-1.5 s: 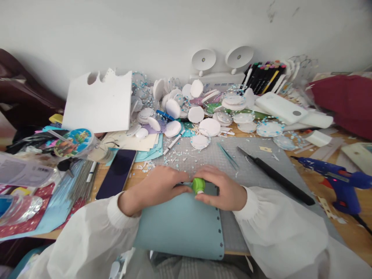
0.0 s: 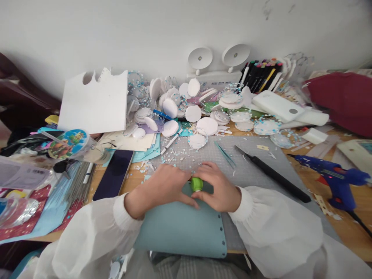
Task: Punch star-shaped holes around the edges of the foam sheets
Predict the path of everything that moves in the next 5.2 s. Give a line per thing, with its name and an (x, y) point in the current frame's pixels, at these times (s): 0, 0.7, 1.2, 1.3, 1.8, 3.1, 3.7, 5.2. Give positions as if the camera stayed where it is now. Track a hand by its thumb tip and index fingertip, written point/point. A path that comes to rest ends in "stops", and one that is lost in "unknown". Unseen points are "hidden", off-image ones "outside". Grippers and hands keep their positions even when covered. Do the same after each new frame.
light blue sheet with star holes: (183, 221) (176, 221) (178, 220) (179, 220) (177, 220) (171, 219) (170, 219) (167, 217)
left hand: (197, 206)/(184, 184) (191, 196)/(179, 185) (204, 204)/(189, 185) (203, 204)/(189, 185) (201, 206)/(185, 184) (204, 205)/(186, 186) (204, 206)/(186, 180) (195, 205)/(176, 180)

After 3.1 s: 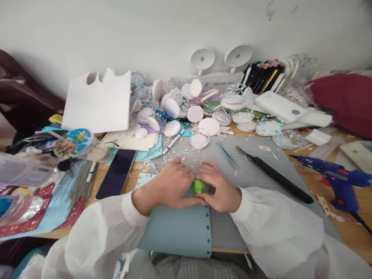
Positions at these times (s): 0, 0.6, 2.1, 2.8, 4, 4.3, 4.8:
small green craft punch: (198, 186) (197, 183) (198, 181) (199, 183) (200, 182) (199, 181) (193, 181)
left hand: (206, 204)/(189, 185) (206, 205)/(188, 179) (198, 204)/(178, 180) (205, 201)/(189, 179) (186, 188)/(183, 189) (187, 186)/(183, 186) (184, 180)/(177, 183)
right hand: (196, 193)/(197, 188) (193, 192)/(193, 182) (192, 194)/(191, 178) (195, 189)/(197, 185) (195, 190)/(195, 182) (195, 188)/(192, 178) (192, 186)/(184, 171)

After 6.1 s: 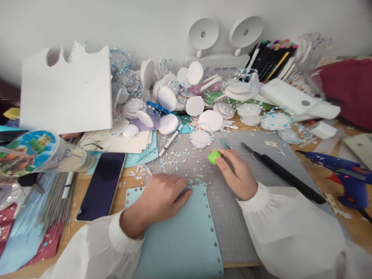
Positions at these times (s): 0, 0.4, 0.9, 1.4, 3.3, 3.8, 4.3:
light blue sheet with star holes: (176, 231) (184, 243) (192, 255) (191, 257) (185, 255) (191, 253) (203, 273)
left hand: (189, 190)/(179, 193) (203, 203)/(190, 204) (204, 201)/(208, 187) (196, 203)/(205, 192) unknown
right hand: (217, 159)/(212, 153) (227, 157)/(213, 152) (226, 162)/(212, 157) (214, 163)/(211, 152) (223, 214)/(222, 218) (228, 214)/(222, 217) (230, 215)/(222, 206)

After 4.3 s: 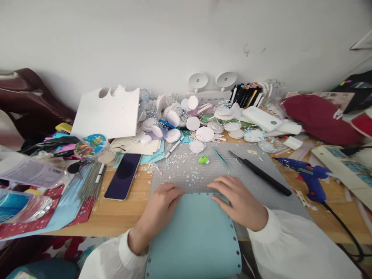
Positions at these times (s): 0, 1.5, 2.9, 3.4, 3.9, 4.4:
light blue sheet with star holes: (193, 234) (187, 229) (193, 231) (190, 229) stops
left hand: (179, 196)/(186, 198) (173, 215)/(183, 198) (200, 219)/(202, 196) (196, 218)/(200, 196) (206, 221)/(206, 195) (215, 222)/(208, 195)
right hand: (214, 195)/(208, 189) (204, 207)/(193, 195) (208, 218)/(197, 206) (224, 203)/(211, 194) (222, 205)/(211, 200) (222, 209)/(210, 200)

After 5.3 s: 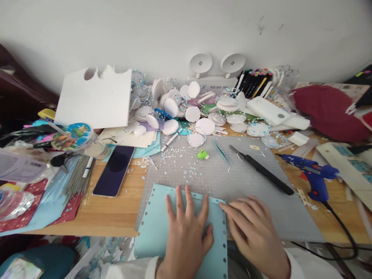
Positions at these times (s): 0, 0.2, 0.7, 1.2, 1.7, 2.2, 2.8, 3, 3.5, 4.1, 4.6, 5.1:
light blue sheet with star holes: (183, 232) (183, 232) (183, 232) (184, 232) (183, 231) (176, 231) stops
black utility knife: (263, 170) (263, 170) (263, 170) (263, 170) (263, 170) (262, 170) (261, 178) (266, 205) (258, 203) (245, 198) (243, 197) (236, 197)
left hand: (212, 222)/(210, 194) (213, 222)/(210, 195) (203, 221)/(201, 194) (176, 214)/(175, 189) (186, 216)/(186, 189) (212, 236)/(211, 204) (218, 234)/(216, 201) (218, 235)/(212, 198) (219, 235)/(212, 198) (217, 236)/(211, 199) (218, 236)/(208, 198) (218, 242)/(211, 203)
right hand: (231, 216)/(216, 204) (221, 220)/(207, 204) (227, 219)/(219, 203) (227, 219)/(219, 203) (226, 222)/(216, 203) (258, 173)/(261, 162) (263, 182)/(254, 170) (277, 215)/(258, 203) (264, 207)/(244, 204) (253, 202)/(235, 200) (250, 201)/(231, 198) (244, 201)/(221, 198)

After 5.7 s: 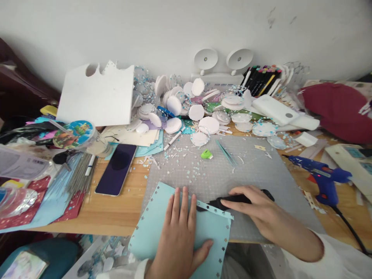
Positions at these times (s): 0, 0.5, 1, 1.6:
light blue sheet with star holes: (181, 232) (184, 235) (190, 237) (190, 237)
black utility knife: (235, 201) (231, 204) (235, 208) (223, 205)
left hand: (207, 235)/(198, 196) (210, 256)/(206, 206) (206, 247)/(194, 200) (206, 245)/(193, 200)
right hand: (250, 206)/(222, 203) (244, 212)/(215, 206) (251, 214)/(221, 209) (238, 216)/(209, 204)

